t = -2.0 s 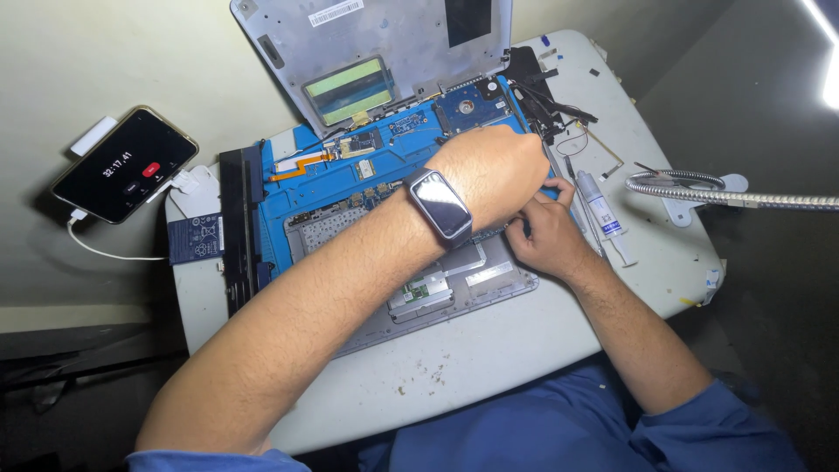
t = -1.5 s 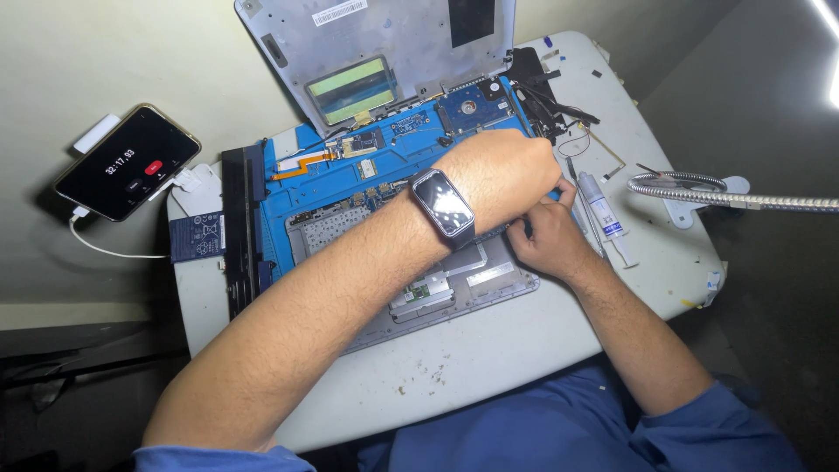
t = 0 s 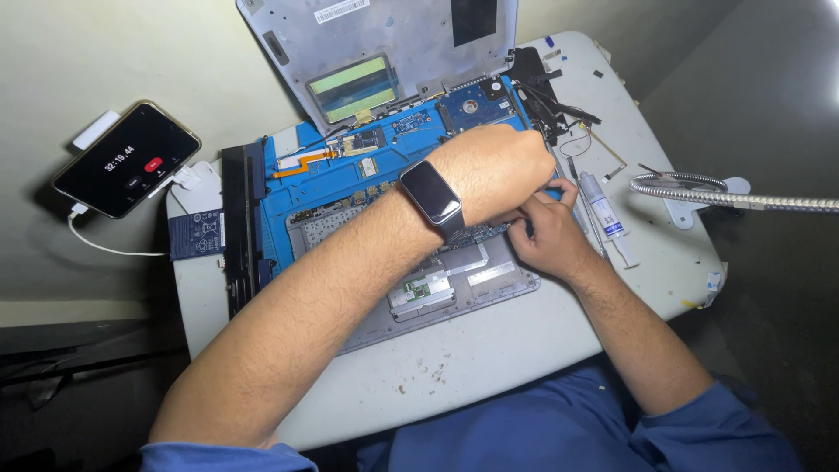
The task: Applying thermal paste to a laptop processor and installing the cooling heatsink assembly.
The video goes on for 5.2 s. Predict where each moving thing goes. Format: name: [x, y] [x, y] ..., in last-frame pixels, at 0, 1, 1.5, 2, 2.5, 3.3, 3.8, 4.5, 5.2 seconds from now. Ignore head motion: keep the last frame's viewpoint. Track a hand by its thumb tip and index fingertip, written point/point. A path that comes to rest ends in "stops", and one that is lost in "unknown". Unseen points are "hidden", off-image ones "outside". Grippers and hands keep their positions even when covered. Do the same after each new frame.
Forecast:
wide black keyboard ribbon cable: hidden hidden hidden hidden hidden [411, 243] [411, 243] [411, 243] [400, 216]
left hand: [514, 185]/[512, 183] [519, 175]/[510, 184] [518, 177]/[506, 187] [530, 182]/[516, 194] [459, 195]/[449, 206] [420, 359]/[416, 354] [428, 362]/[421, 350] [439, 318]/[436, 307] [460, 248]/[466, 232]
right hand: [520, 220]/[505, 216] [524, 222]/[512, 217] [524, 220]/[514, 220] [523, 221]/[514, 221] [520, 219]/[500, 211] [481, 238]/[490, 226] [477, 233]/[482, 233] [476, 230]/[485, 231] [479, 237]/[483, 235]

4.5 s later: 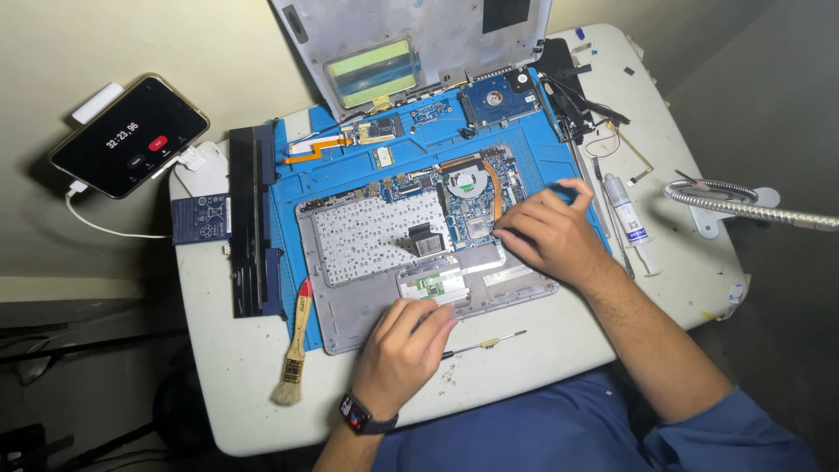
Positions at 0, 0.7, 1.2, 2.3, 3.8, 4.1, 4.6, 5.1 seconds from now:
blue-handled tweezers: [557, 191] [560, 196] [552, 204] [543, 202] stops
wide black keyboard ribbon cable: [425, 240] [415, 211] stops
left hand: [452, 320]/[450, 309] [475, 247]/[482, 231] [471, 251]/[477, 234] [475, 252]/[466, 249] stops
right hand: [494, 229]/[502, 230] [496, 237]/[501, 235] [498, 246]/[503, 253] [506, 234]/[513, 245] [497, 240]/[515, 243] [497, 239]/[513, 241] stops

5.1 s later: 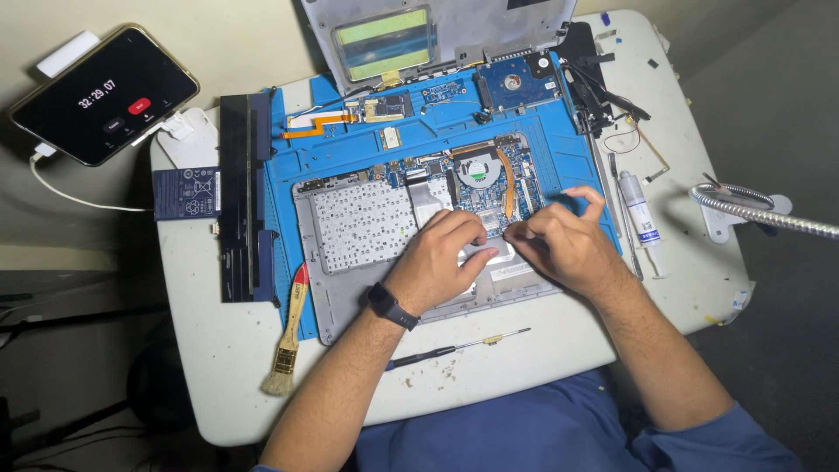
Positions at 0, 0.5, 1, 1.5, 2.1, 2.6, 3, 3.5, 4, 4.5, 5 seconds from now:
blue-handled tweezers: [562, 202] [562, 201] [567, 199] [568, 201] [569, 199] [577, 190] [575, 181] [494, 140] [486, 139] [466, 135] [465, 137]
wide black keyboard ribbon cable: [429, 198] [428, 198] [428, 199] [426, 200] [427, 200] [441, 220] [432, 219] [428, 218] [430, 220] [445, 280] [449, 282]
left hand: [489, 250]/[481, 246] [489, 249]/[482, 245] [490, 249]/[482, 244] [494, 250]/[503, 228] [497, 246]/[505, 231] [434, 206]/[434, 192] [413, 200]/[402, 175] [407, 204]/[405, 193] [406, 220]/[425, 192] [436, 286]/[469, 254] [423, 286]/[466, 252]
right hand: [515, 232]/[526, 235] [516, 233]/[528, 237] [512, 232]/[520, 228] [512, 235]/[519, 231] [512, 231]/[523, 227] [512, 222]/[527, 200] [505, 219]/[510, 203] [437, 184]/[437, 173] [435, 179]/[437, 175] [413, 181]/[414, 173] [412, 181]/[412, 182]

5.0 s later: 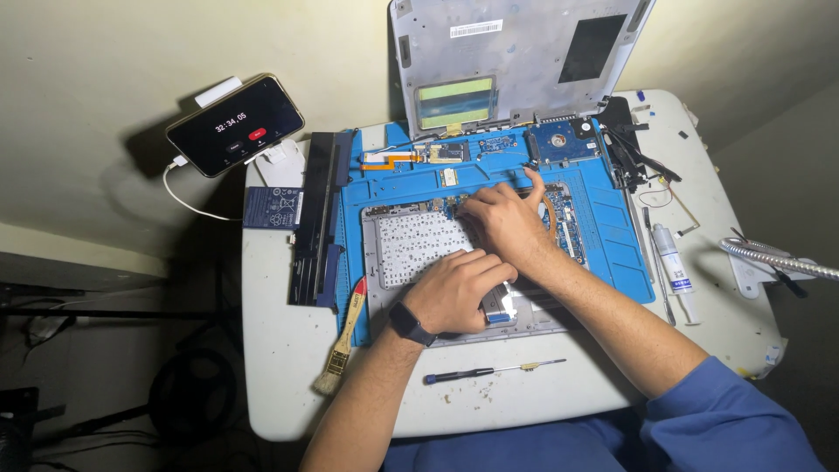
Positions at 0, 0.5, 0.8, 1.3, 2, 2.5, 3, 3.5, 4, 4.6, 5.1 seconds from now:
blue-handled tweezers: [518, 181] [499, 182] [516, 189] [545, 201] [587, 218] [598, 226] [599, 227] [599, 229] [599, 228] [597, 229] [542, 197]
wide black keyboard ribbon cable: [497, 303] [479, 234] [481, 238] stops
left hand: [473, 304]/[514, 278] [481, 240]/[471, 207] [472, 232]/[461, 217] [475, 229]/[475, 216] [465, 225]/[474, 222] [464, 223]/[478, 213] [466, 220]/[480, 209] stops
right hand: [467, 214]/[467, 215] [500, 190]/[494, 185] [483, 226]/[480, 210] [481, 224]/[485, 219] [522, 242]/[526, 229] [537, 239]/[538, 230] [537, 241]/[539, 231] [538, 243]/[538, 233] [537, 242]/[538, 233] [537, 242]/[538, 233] [490, 228]/[489, 208]

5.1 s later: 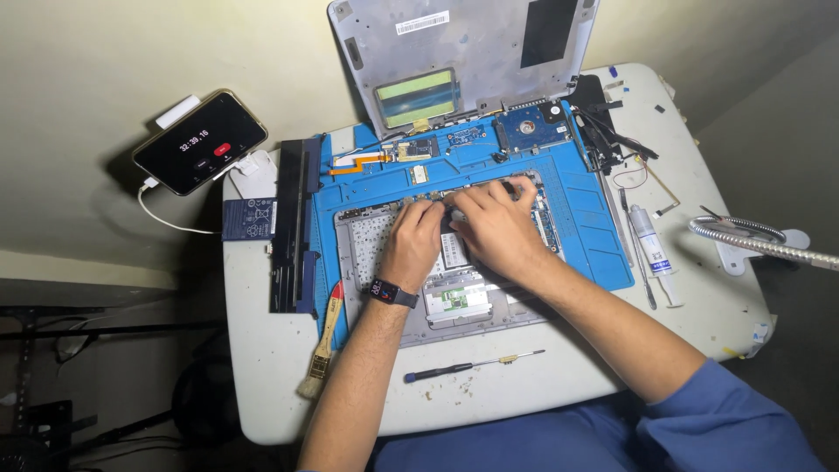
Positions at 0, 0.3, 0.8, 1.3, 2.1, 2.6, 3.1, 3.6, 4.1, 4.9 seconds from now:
blue-handled tweezers: [507, 189] [498, 183] [500, 186] [501, 186] [501, 184] [505, 164] [485, 155] [483, 152] [512, 159] [509, 167]
left hand: [438, 214]/[443, 207] [427, 211]/[431, 203] [420, 214]/[419, 207] [430, 210]/[433, 205] [426, 210]/[434, 200] [437, 213]/[437, 209] [436, 211]/[434, 211] [437, 212]/[436, 211] [434, 221]/[441, 220] [429, 225]/[440, 214]
right hand: [459, 225]/[455, 205] [450, 210]/[447, 211] [449, 214]/[445, 215] [449, 215]/[445, 212] [451, 211]/[450, 205] [463, 203]/[465, 199] [454, 205]/[456, 202] [454, 204]/[453, 199] [463, 198]/[464, 196] [463, 210]/[463, 205]

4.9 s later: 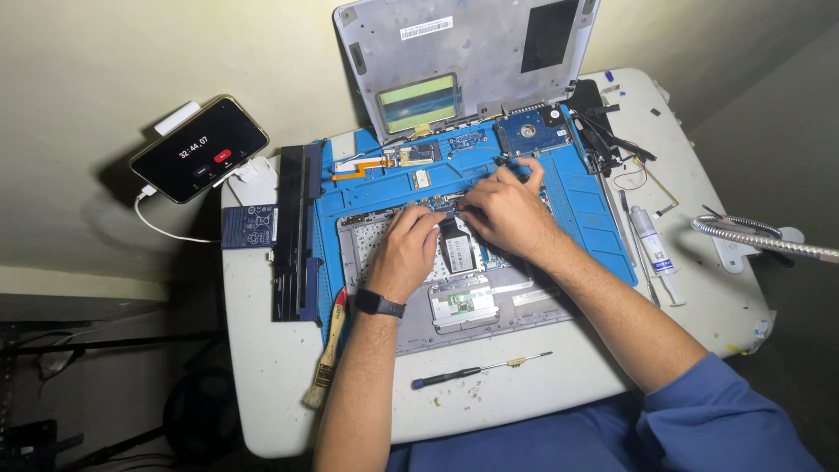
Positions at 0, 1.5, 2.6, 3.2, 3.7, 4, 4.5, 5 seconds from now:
blue-handled tweezers: [513, 169] [504, 167] [507, 169] [516, 172] [512, 172] [497, 171] [505, 183] [506, 186]
left hand: [433, 229]/[444, 217] [443, 219]/[435, 210] [422, 218]/[434, 212] [448, 214]/[450, 213] [448, 214]/[448, 211] [441, 217]/[439, 220] [431, 213]/[431, 210] [430, 213]/[433, 209]
right hand: [467, 213]/[467, 208] [458, 216]/[462, 211] [460, 214]/[462, 211] [467, 213]/[466, 211] [462, 221]/[461, 208] [453, 214]/[453, 208] [447, 216]/[451, 214] [448, 216]/[451, 218]

